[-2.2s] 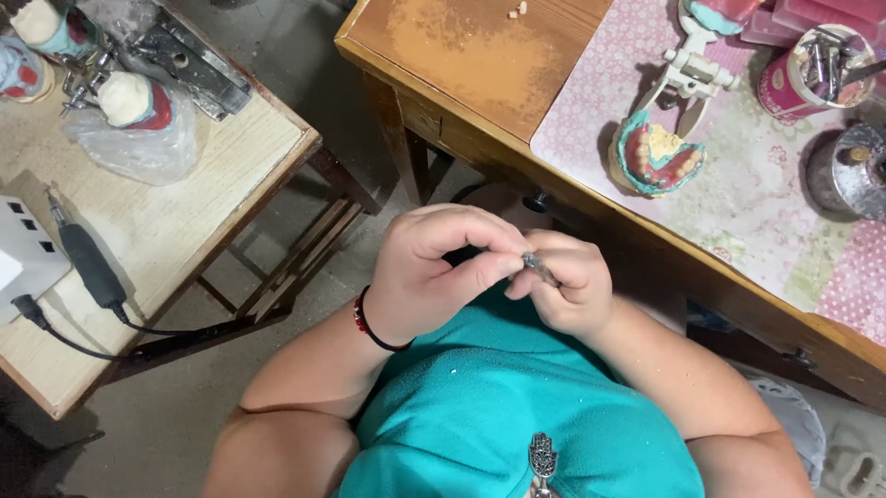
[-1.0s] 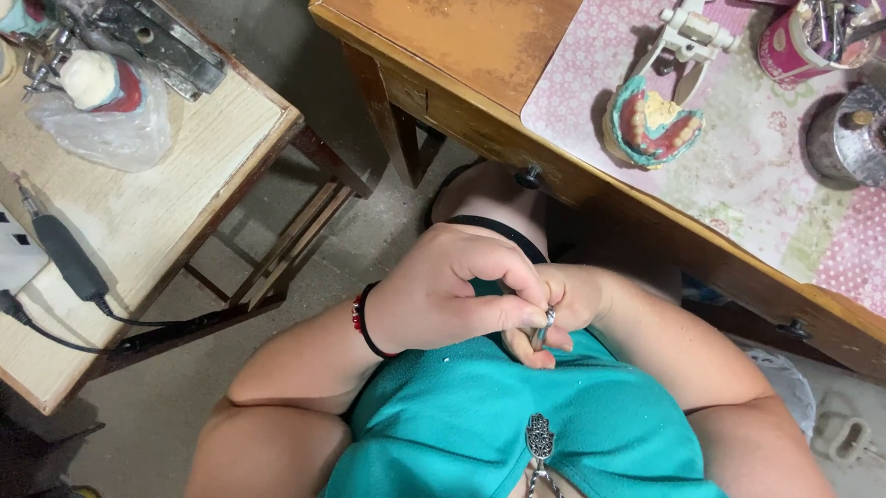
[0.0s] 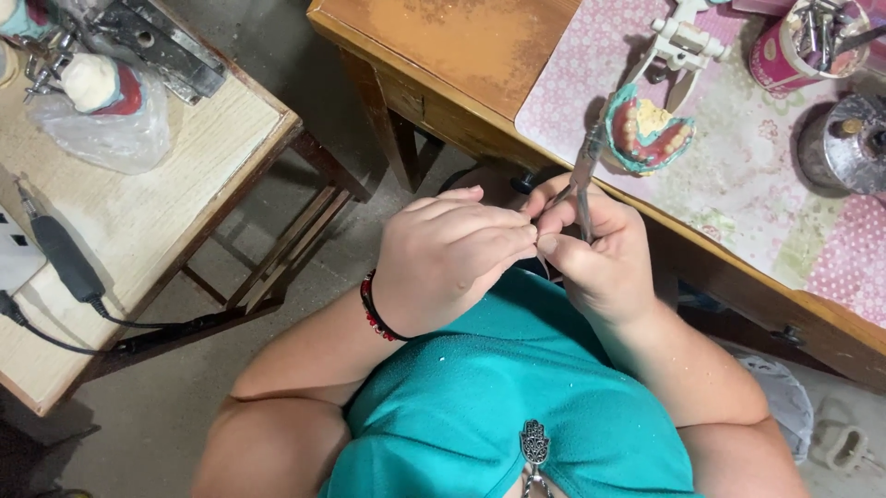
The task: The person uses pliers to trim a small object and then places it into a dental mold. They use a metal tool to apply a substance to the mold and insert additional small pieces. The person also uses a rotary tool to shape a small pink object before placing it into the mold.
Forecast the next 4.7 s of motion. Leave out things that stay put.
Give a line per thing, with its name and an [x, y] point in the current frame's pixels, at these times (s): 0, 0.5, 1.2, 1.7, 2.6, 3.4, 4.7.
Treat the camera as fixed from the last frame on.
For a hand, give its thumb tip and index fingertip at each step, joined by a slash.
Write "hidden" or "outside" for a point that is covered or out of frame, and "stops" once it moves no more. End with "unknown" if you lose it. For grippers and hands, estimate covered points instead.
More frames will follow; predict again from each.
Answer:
silver metal pliers: [583, 177] [579, 171] [549, 236] [557, 245] [562, 261] [563, 262] [541, 256]
left hand: [533, 246]/[542, 234] [533, 241]/[533, 240] [532, 257]/[531, 257] [544, 270]/[545, 274] [549, 286]/[551, 296] [550, 290]/[558, 297] [525, 262]/[531, 263]
right hand: [539, 243]/[539, 239] [543, 243]/[545, 243] [518, 250]/[508, 206] [515, 257]/[517, 208] [522, 229]/[527, 217] [527, 234]/[522, 220] [515, 259]/[501, 246]

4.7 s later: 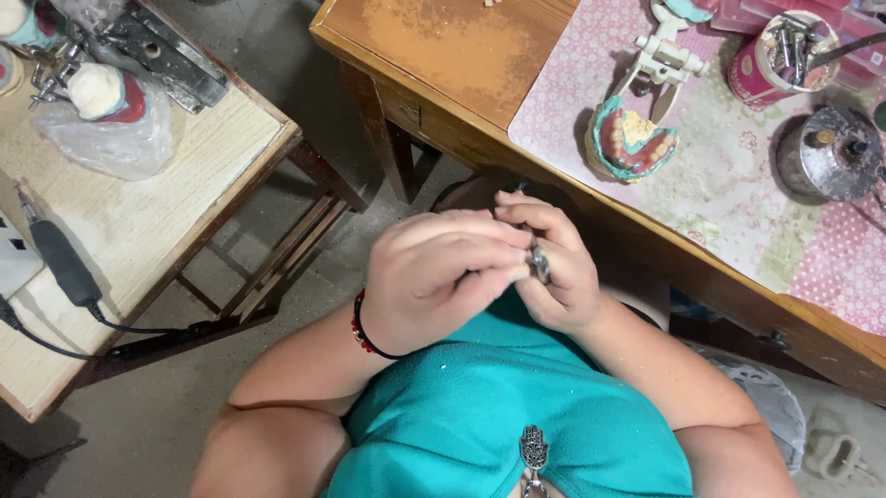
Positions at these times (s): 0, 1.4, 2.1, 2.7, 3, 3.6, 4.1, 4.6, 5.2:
silver metal pliers: [537, 259] [567, 199] [555, 217] [584, 191] [581, 218] [536, 244] [540, 241] [544, 241] [541, 252]
small bent wire clasp: hidden hidden [522, 242] [547, 252] [524, 231] [511, 223] [518, 223] [522, 224] hidden
left hand: [522, 262]/[528, 261] [530, 237]/[527, 237] [525, 222]/[506, 243] [533, 231]/[535, 243] [506, 216]/[509, 230] [498, 207]/[502, 227] [507, 207]/[502, 230] [512, 207]/[507, 233] [513, 233]/[518, 231]
right hand: [512, 261]/[499, 249] [525, 247]/[524, 248] [524, 238]/[531, 240] [545, 240]/[547, 249] [534, 253]/[528, 240] [533, 273]/[502, 256] [533, 273]/[505, 258] [537, 269]/[507, 258] [539, 267]/[509, 273]

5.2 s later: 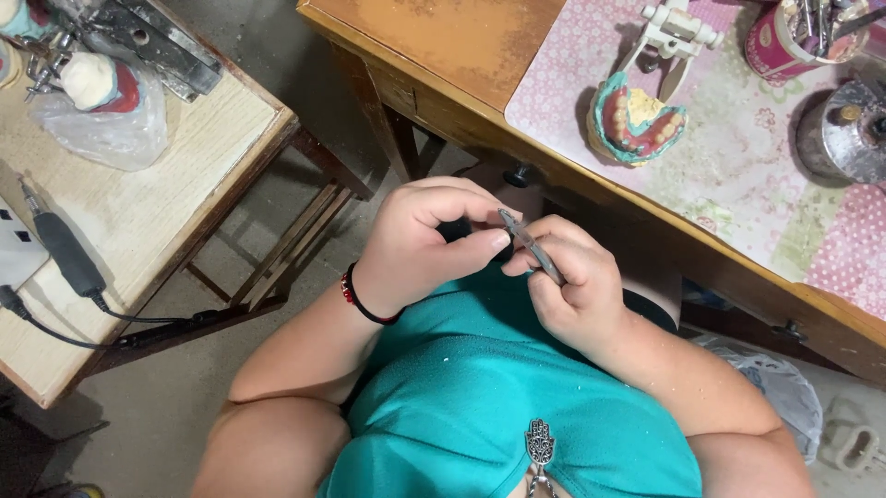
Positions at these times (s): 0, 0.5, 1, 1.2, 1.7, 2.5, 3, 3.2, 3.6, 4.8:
silver metal pliers: [533, 248] [533, 253] [534, 243] [543, 239] outside outside stops
small bent wire clasp: hidden hidden hidden hidden [606, 217] [660, 184] [660, 181] [662, 186] [652, 202] [637, 148]
left hand: [505, 227]/[512, 225] [508, 237]/[510, 237] [499, 220]/[499, 220] [514, 216]/[510, 227] [604, 227]/[596, 224] [654, 201]/[650, 191] [656, 183]/[656, 172] [652, 181]/[661, 173] [651, 186]/[659, 193] [642, 151]/[642, 141]
right hand: [537, 261]/[505, 267] [532, 272]/[506, 291] [548, 256]/[518, 264] [554, 261]/[540, 250] outside [668, 187]/[669, 182] [660, 185]/[665, 175] [661, 191]/[668, 166] [647, 207]/[642, 211] [690, 147]/[669, 159]

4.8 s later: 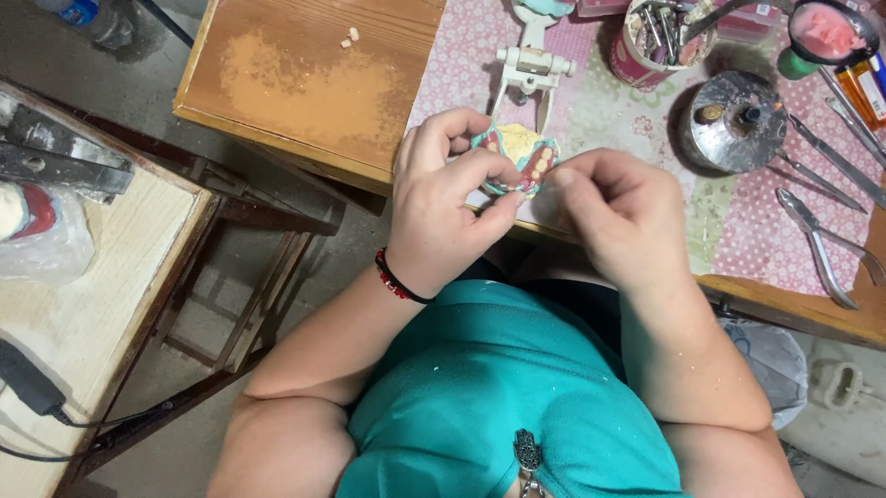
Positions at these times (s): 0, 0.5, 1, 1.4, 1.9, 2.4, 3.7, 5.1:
right hand: [565, 174]/[550, 186] [543, 206]/[527, 193] [547, 204]/[534, 191] [544, 202]/[529, 191] [542, 189]/[536, 151] [536, 187]/[529, 157] [540, 181]/[531, 160] [545, 205]/[527, 191]

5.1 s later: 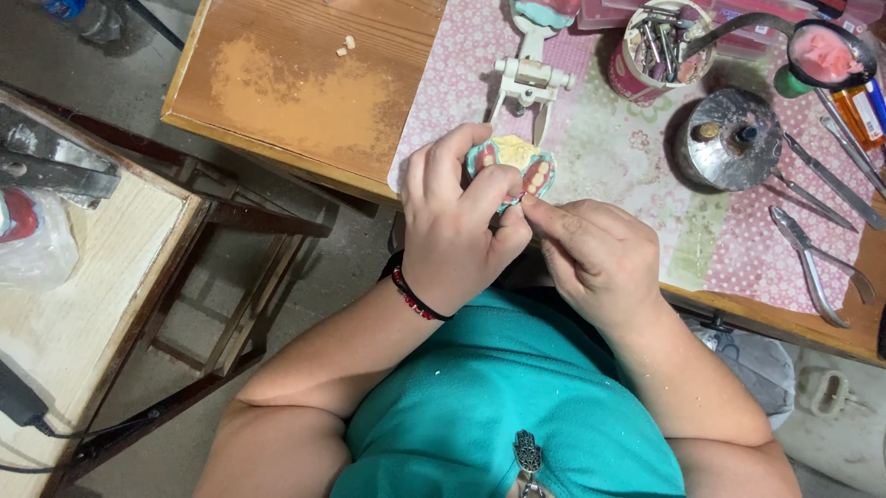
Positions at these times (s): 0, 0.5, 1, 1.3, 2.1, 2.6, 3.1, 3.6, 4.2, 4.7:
dental mold on white articulator: [516, 140] [516, 140] [516, 140] [516, 140] [516, 140] [516, 140] [516, 163] [547, 154] [551, 148] [555, 147]
thin metal wax spatula: [815, 202] [815, 202] [815, 202] [815, 202] [815, 202] [815, 202] [826, 199] outside outside outside
left hand: [513, 201]/[511, 190] [512, 199]/[510, 188] [513, 201]/[511, 190] [515, 205]/[513, 192] [506, 212]/[508, 179] [462, 230]/[555, 108] [471, 202]/[562, 155] [533, 220]/[601, 145] [539, 216]/[602, 138] [541, 220]/[606, 136]
right hand: [543, 221]/[525, 206] [541, 219]/[525, 206] [549, 219]/[531, 209] [560, 214]/[541, 202] [576, 212]/[561, 198] [843, 224]/[852, 229] [852, 232]/[828, 227] [849, 196]/[852, 168] outside outside

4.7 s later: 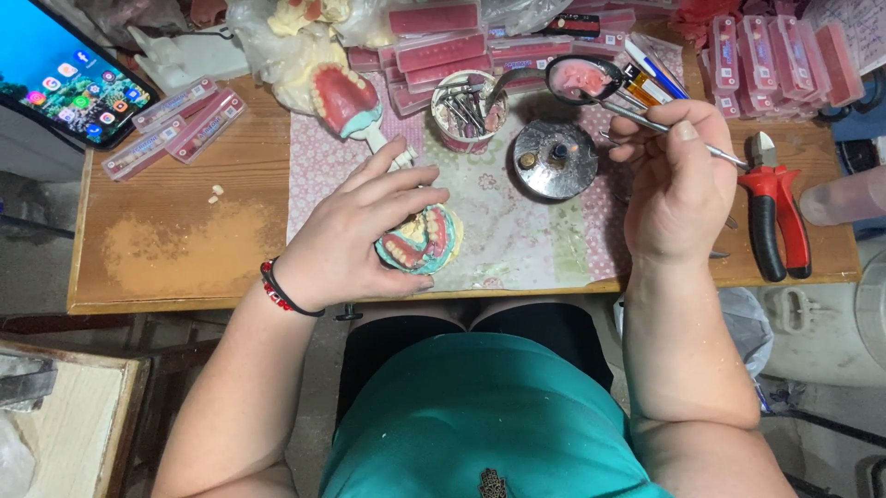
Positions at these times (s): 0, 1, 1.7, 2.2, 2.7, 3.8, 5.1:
thin metal wax spatula: [662, 130] [643, 154] [542, 230] [512, 267] [515, 276] [667, 125] [597, 195]
right hand: [680, 125]/[658, 114] [672, 150]/[650, 144] [579, 216]/[554, 217] [539, 265]/[524, 252] [541, 277]/[531, 265] [691, 113]/[672, 111] [639, 180]/[613, 186]

